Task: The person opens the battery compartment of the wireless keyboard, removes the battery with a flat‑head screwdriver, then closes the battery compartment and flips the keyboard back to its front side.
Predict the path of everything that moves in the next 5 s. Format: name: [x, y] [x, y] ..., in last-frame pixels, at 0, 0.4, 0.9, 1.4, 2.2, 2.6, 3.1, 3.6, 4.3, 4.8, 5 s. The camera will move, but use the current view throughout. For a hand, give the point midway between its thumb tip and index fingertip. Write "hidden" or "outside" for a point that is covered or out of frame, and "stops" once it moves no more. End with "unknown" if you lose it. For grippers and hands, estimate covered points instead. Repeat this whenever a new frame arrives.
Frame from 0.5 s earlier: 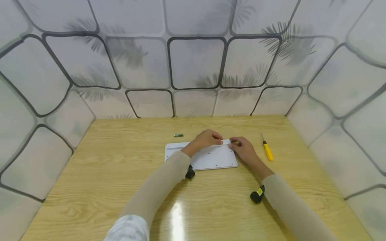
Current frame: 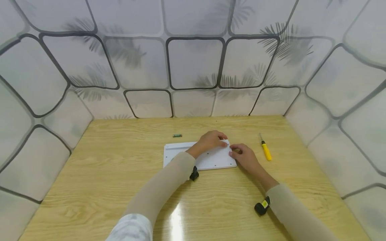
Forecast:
white wireless keyboard: [200, 155] [200, 155] [203, 152] [208, 145] [217, 135] [218, 134] [215, 134] [209, 135] [196, 141] [188, 145] [188, 148]
left hand: [227, 141] [228, 142] [230, 134] [228, 119] [219, 99] [216, 98] [211, 98] [204, 101] [180, 108] [162, 119] [158, 125]
right hand: [230, 150] [231, 153] [234, 145] [234, 129] [230, 106] [225, 105] [219, 107] [211, 111] [195, 134] [199, 152] [205, 156]

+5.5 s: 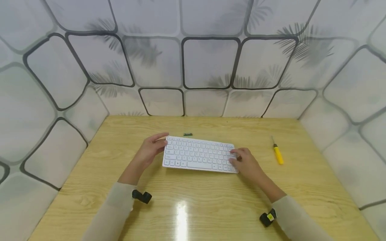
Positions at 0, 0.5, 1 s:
left hand: [167, 137] [169, 146] [170, 146]

